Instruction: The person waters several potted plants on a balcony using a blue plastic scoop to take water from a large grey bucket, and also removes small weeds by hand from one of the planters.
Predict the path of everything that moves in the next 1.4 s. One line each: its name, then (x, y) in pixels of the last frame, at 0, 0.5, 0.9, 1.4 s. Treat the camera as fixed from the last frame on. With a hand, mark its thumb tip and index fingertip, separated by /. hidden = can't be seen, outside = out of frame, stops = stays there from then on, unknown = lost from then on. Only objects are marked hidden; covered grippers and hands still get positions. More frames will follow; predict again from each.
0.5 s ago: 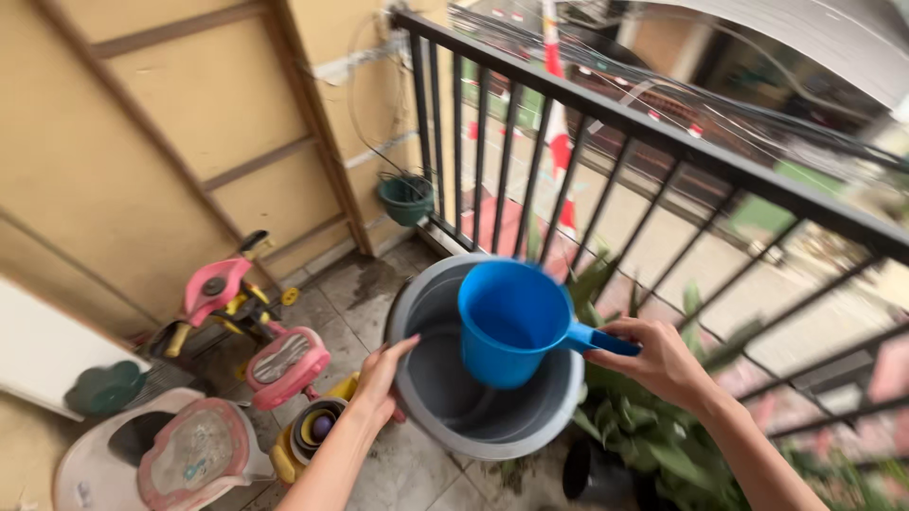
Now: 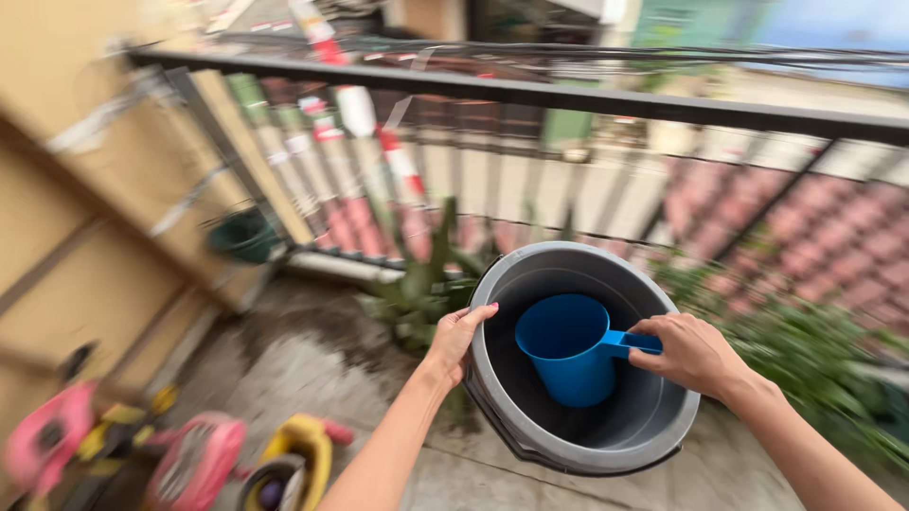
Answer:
large grey bucket: (579, 358) outside outside outside
blue plastic scoop: (571, 348) outside stops
left hand: (494, 306)/(494, 311) (893, 478)/(879, 471) outside outside
right hand: (635, 356)/(635, 337) outside outside unknown

